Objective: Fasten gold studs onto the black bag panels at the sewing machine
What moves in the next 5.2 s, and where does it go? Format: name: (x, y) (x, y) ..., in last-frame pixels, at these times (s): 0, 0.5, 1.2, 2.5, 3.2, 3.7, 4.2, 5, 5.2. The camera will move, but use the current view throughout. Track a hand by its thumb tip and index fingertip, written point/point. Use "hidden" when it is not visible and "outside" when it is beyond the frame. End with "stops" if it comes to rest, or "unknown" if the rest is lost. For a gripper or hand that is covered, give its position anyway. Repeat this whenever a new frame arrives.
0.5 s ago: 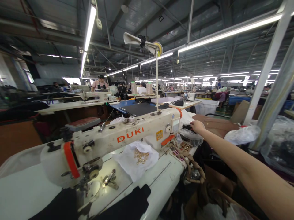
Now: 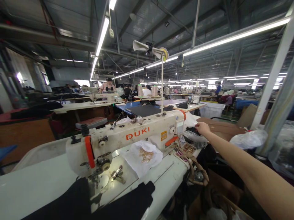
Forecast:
small black strap tab: hidden (153, 169) outside hidden hidden (60, 217) (65, 211) (66, 215) (66, 216)
small gold ring: hidden hidden hidden hidden (128, 164) (108, 186) (74, 205) (73, 208) (72, 210)
right hand: (193, 125)/(194, 125) (157, 164)/(158, 161) outside unknown

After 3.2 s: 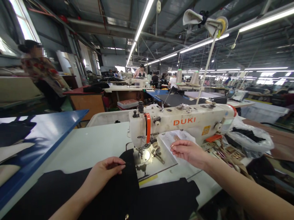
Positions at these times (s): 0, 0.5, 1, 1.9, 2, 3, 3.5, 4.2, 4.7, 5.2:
small black strap tab: hidden (123, 167) (127, 165) (128, 168) (128, 168) (128, 169) (128, 167) (129, 173) stops
small gold ring: (172, 145) (159, 159) (133, 162) (131, 164) (131, 165) (131, 168) (130, 167) (130, 173) (130, 173) (133, 173)
left hand: (126, 166)/(124, 165) (125, 168)/(124, 165) (127, 168)/(124, 167) (129, 167)/(124, 171) (129, 168)/(124, 171) (131, 168)/(126, 174) unknown
right hand: (172, 148)/(171, 148) (158, 164)/(158, 159) (130, 164)/(136, 163) (132, 166)/(129, 165) (132, 166)/(128, 165) (129, 169)/(132, 168) (129, 166)/(132, 166) (125, 182)/(128, 174) (133, 175)/(132, 178) (134, 173)/(135, 175)

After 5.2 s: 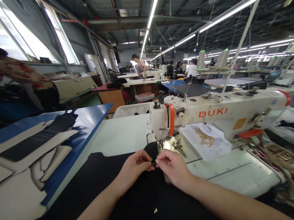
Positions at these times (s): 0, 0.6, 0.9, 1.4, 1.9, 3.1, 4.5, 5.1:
black bag panel with gold studs: (142, 200) (142, 200) (142, 200) (142, 200) (142, 200) outside outside (160, 218)
small black strap tab: (153, 163) (154, 158) (154, 158) (154, 159) (156, 160) (159, 158) (162, 157) (162, 159)
left hand: (153, 164)/(151, 161) (154, 162)/(153, 160) (154, 160)/(151, 158) (155, 160)/(152, 160) (155, 162)/(152, 161) (157, 167)/(158, 154) (159, 159)/(162, 162) (159, 159)/(162, 162)
right hand: (157, 161)/(158, 164) (158, 160)/(157, 163) (158, 158)/(158, 161) (156, 160)/(157, 157) (157, 161)/(155, 162) (160, 159)/(161, 163) (160, 155)/(163, 160) (167, 162)/(165, 163)

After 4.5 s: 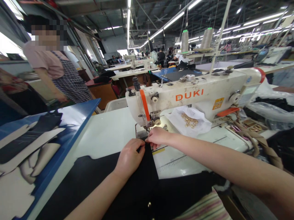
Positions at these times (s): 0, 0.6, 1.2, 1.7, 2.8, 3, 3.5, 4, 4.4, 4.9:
black bag panel with gold studs: (136, 194) (136, 191) (136, 192) (136, 191) (137, 184) (137, 183) (138, 182) (138, 186) (137, 189) (138, 186)
right hand: (146, 141)/(149, 145) (152, 146)/(151, 147) (153, 156)/(153, 156) (153, 167)/(149, 164) (153, 167)/(149, 165) (153, 166)/(150, 166) (152, 166)/(150, 166) (152, 168)/(149, 159) (151, 158)/(150, 154) (151, 153)/(150, 152)

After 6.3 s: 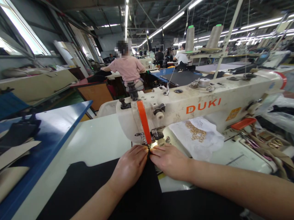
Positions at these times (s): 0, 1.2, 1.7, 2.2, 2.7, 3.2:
black bag panel with gold studs: (136, 205) (135, 213) (139, 205) (144, 185) (142, 193) (135, 209)
left hand: (148, 155)/(151, 152) (147, 157)/(150, 152) (149, 158)/(150, 151) (148, 156)/(149, 149) (147, 155)/(149, 149) (143, 159)/(148, 154)
right hand: (153, 162)/(154, 162) (155, 174)/(150, 169) (154, 173)/(151, 169) (152, 170)/(152, 168) (152, 171)/(150, 167) (151, 177)/(147, 173)

